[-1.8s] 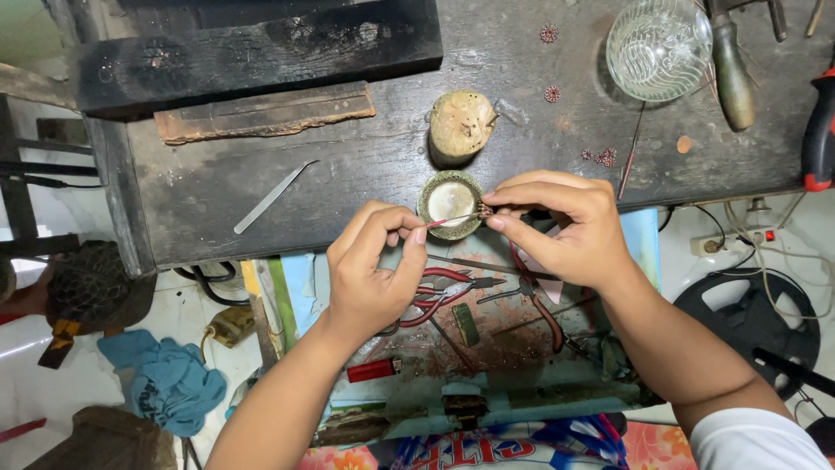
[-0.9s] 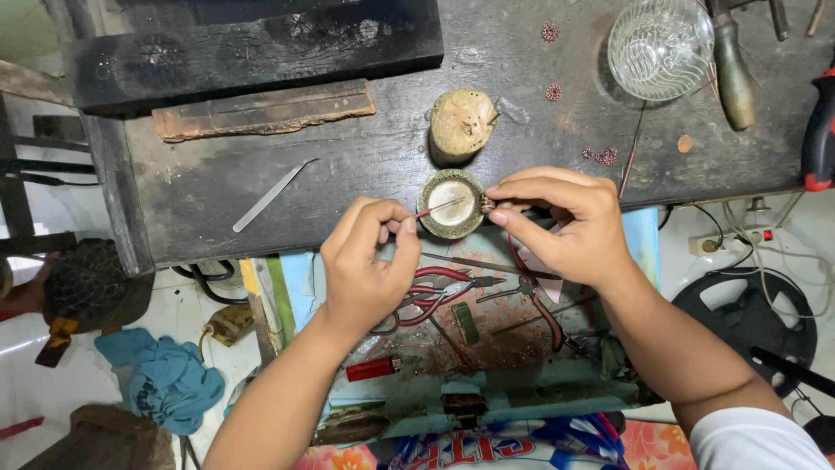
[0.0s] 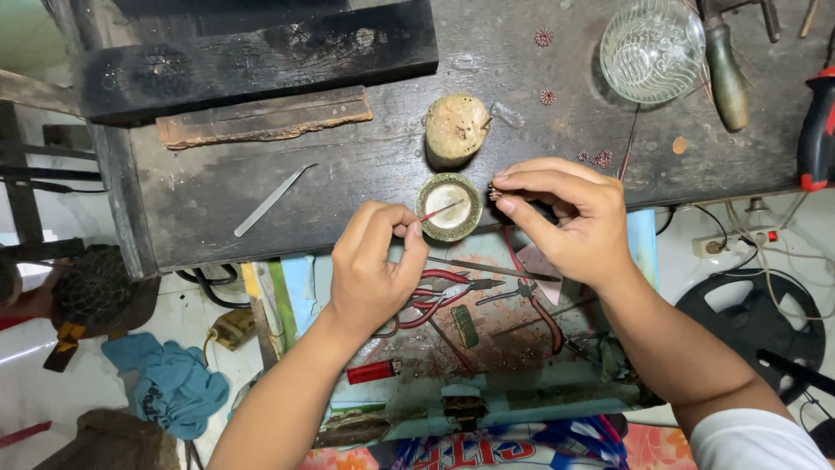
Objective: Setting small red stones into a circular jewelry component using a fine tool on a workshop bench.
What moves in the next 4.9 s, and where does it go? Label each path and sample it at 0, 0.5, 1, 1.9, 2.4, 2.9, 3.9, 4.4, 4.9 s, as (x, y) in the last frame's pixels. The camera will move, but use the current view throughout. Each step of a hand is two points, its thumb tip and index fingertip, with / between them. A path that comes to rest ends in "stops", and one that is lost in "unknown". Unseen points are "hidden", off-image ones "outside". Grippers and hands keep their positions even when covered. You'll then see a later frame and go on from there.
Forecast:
circular copper jewelry component: (494, 193) (495, 192) (493, 197) (482, 211) (481, 215) (482, 215) (488, 202) stops
right hand: (497, 194)/(498, 186) (497, 194)/(497, 184) (497, 199)/(497, 187) (486, 210)/(486, 203) (485, 214)/(485, 205) (484, 216)/(484, 206) (490, 206)/(490, 196) stops

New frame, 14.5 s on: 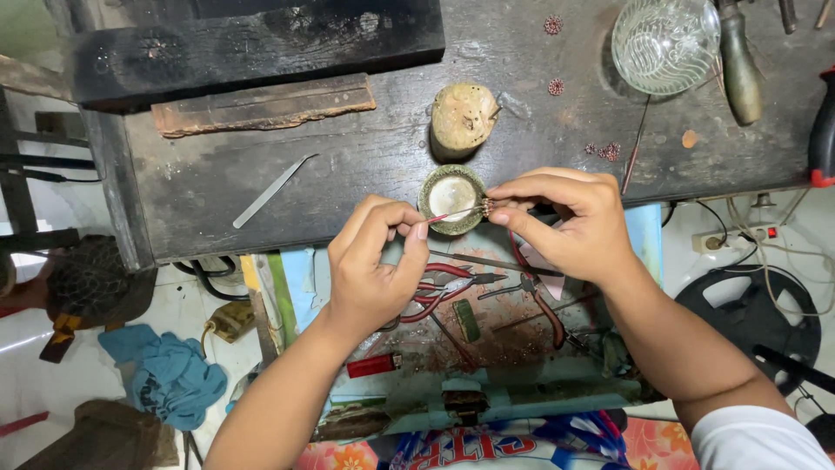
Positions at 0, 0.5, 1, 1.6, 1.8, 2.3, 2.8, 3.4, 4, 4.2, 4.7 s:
thin red-handled applicator tool: (450, 214) (449, 215) (449, 217) (449, 216) (449, 213) (450, 216) (449, 215) (440, 197) stops
circular copper jewelry component: (487, 206) (487, 202) (488, 205) (488, 208) (488, 207) (489, 208) (489, 208) (489, 204) (493, 207) (488, 214) (350, 44)
left hand: (419, 221)/(423, 225) (420, 221)/(424, 225) (418, 222)/(421, 224) (420, 221)/(423, 223) (418, 220)/(421, 222) (419, 222)/(422, 223) (419, 222)/(422, 223) (411, 212)/(416, 214) (396, 212)/(390, 201) (386, 211)/(380, 198) (386, 213)/(386, 202)
right hand: (491, 206)/(494, 198) (490, 205)/(493, 195) (492, 206)/(494, 196) (491, 207)/(494, 201) (492, 206)/(494, 200) (492, 207)/(494, 201) (492, 206)/(495, 200) (491, 208)/(493, 196) (493, 216)/(498, 199) (485, 225)/(489, 211) (353, 67)/(335, 42)

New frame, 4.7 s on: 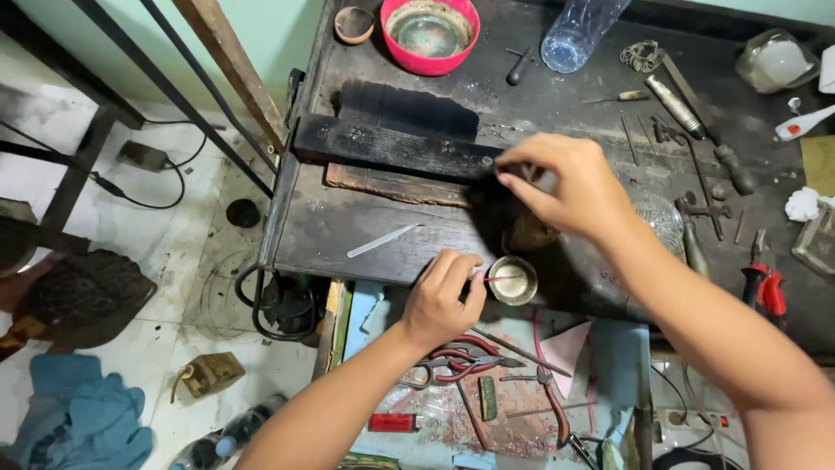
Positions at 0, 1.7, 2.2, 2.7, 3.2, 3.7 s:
circular copper jewelry component: (500, 170) (463, 159) stops
light blue workbench drawer: (483, 392) (466, 395) (485, 389) (487, 338) (498, 339) (490, 345)
left hand: (478, 273)/(483, 265) outside/(430, 468) outside/(440, 466) (447, 372)/(442, 357) (224, 184)/(226, 187) (221, 191)/(227, 190)

